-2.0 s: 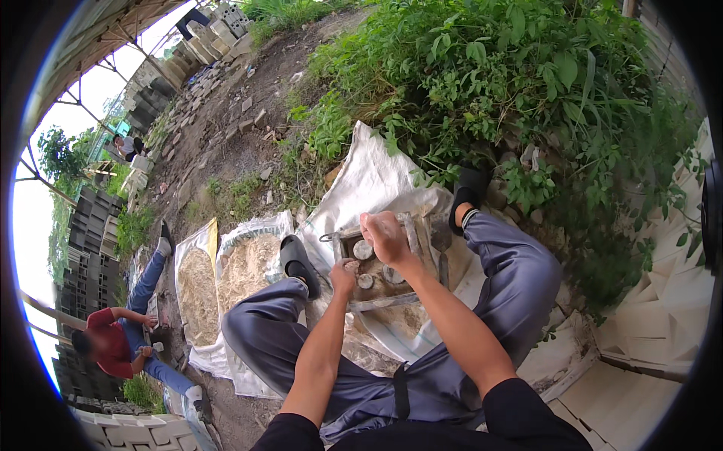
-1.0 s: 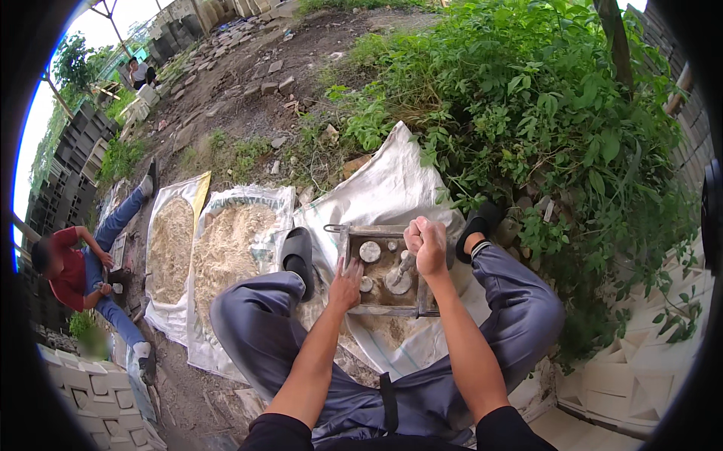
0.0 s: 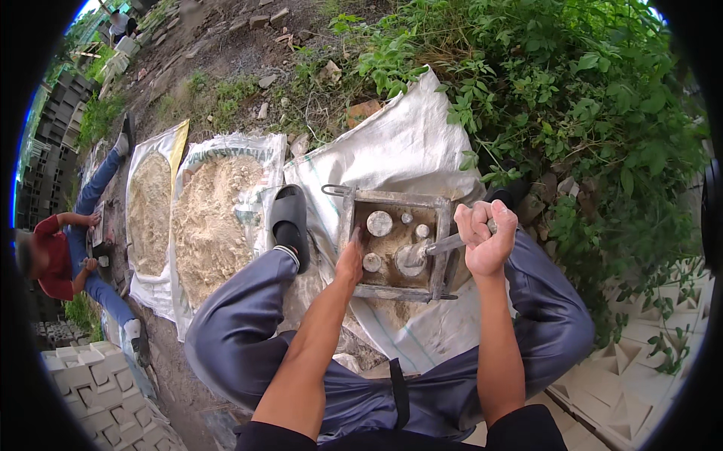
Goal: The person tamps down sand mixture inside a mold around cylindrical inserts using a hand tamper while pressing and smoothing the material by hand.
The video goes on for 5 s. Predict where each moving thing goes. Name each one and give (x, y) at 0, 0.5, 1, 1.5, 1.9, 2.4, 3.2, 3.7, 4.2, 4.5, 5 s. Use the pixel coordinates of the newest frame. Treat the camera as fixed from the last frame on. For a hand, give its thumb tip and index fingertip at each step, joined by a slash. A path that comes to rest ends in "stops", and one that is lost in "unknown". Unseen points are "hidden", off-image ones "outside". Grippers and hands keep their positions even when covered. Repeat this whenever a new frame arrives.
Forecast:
metal hand tamper: (441, 246) (434, 262) (436, 262) (439, 262) (440, 256) (451, 253) (451, 253) (447, 252) (452, 249) stops
left hand: (360, 264)/(362, 243) (385, 280)/(360, 270) (402, 285)/(370, 283) (403, 283)/(372, 286) (406, 282)/(375, 288) (381, 271)/(374, 243) (404, 279)/(388, 248) (392, 279)/(388, 240) (388, 270)/(372, 254) (371, 258)/(364, 255) (378, 262)/(378, 263)
right hand: (498, 202)/(488, 236) (473, 204)/(465, 236) (459, 201)/(452, 234) (462, 204)/(455, 237) (468, 199)/(460, 231) (484, 194)/(475, 226) (483, 194)/(472, 228) (473, 195)/(465, 229) (492, 191)/(483, 223) (491, 187)/(481, 220) (475, 192)/(467, 224)

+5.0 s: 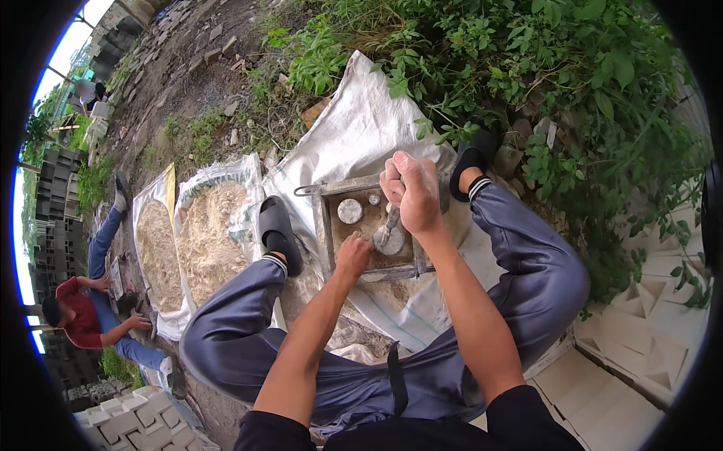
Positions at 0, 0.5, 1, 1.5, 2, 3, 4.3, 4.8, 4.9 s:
left hand: (366, 251)/(366, 252) (393, 275)/(372, 247) (406, 272)/(372, 250) (407, 277)/(377, 253) (415, 274)/(378, 270) (361, 280)/(341, 250) (351, 258)/(344, 233) (351, 255)/(343, 232) (359, 255)/(346, 231)

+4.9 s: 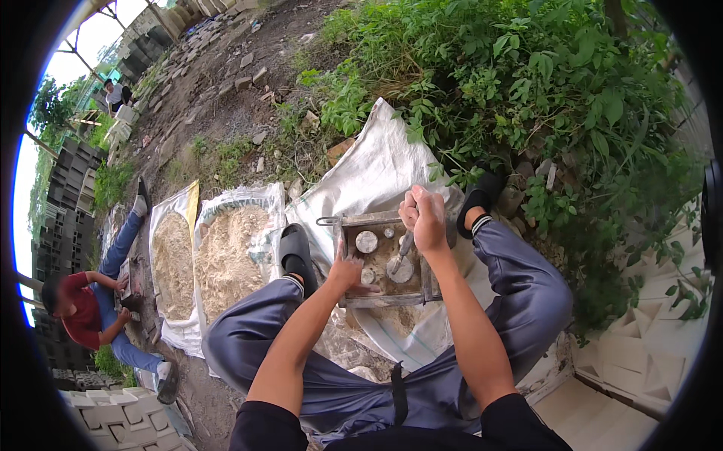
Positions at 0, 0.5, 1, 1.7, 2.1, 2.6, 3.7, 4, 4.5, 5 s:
metal hand tamper: (406, 245) (404, 238) (418, 243) (422, 240) (426, 238) (430, 240) (404, 252) (398, 253) (405, 250) (403, 248)
left hand: (367, 279)/(356, 256) (388, 269)/(366, 276) (378, 265)/(375, 237) (381, 257)/(379, 260) (385, 258)/(383, 257) (383, 257)/(394, 235) (372, 281)/(362, 262) (379, 280)/(363, 257) (373, 280)/(367, 272) (365, 278)/(364, 271)
right hand: (411, 185)/(413, 213) (417, 178)/(420, 209) (453, 190)/(452, 217) (470, 183)/(469, 212) (460, 184)/(461, 213) (466, 187)/(463, 216) (433, 196)/(434, 225) (421, 197)/(426, 226) (416, 195)/(420, 225) (433, 189)/(426, 215)

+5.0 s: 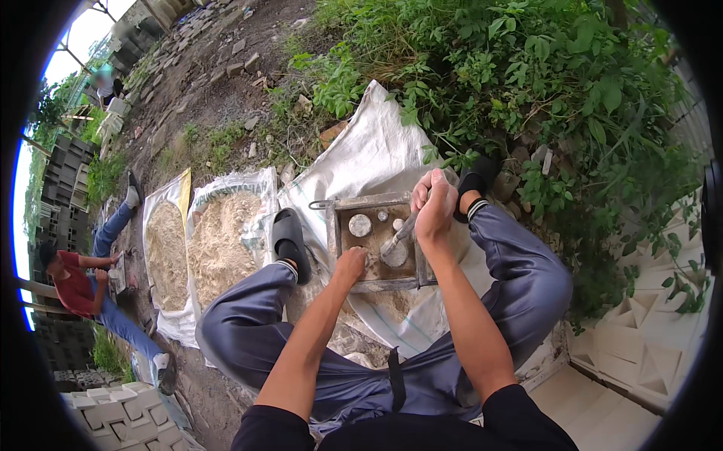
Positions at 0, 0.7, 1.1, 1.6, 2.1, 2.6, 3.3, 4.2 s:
metal hand tamper: (404, 230) (360, 235) (356, 241) (361, 239) (365, 239) stops
right hand: (435, 171)/(428, 198) (383, 201)/(390, 230) (377, 225)/(384, 249) (384, 221)/(388, 247) (389, 226)/(391, 251) (384, 226)/(389, 249) (388, 221)/(391, 245) (395, 223)/(397, 250)

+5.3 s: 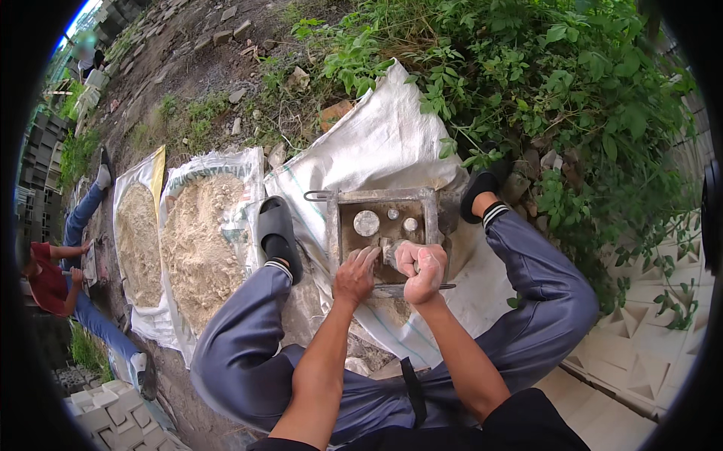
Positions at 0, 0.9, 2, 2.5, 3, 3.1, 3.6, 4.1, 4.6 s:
metal hand tamper: (393, 253) (383, 254) (381, 263) (383, 259) (385, 255) stops
right hand: (419, 244)/(412, 270) (407, 248)/(409, 272) (400, 244)/(406, 269) (400, 249)/(406, 270) (407, 247)/(410, 272) (411, 252)/(411, 276) (412, 246)/(413, 271) (415, 250)/(416, 273) (417, 253)/(416, 276)

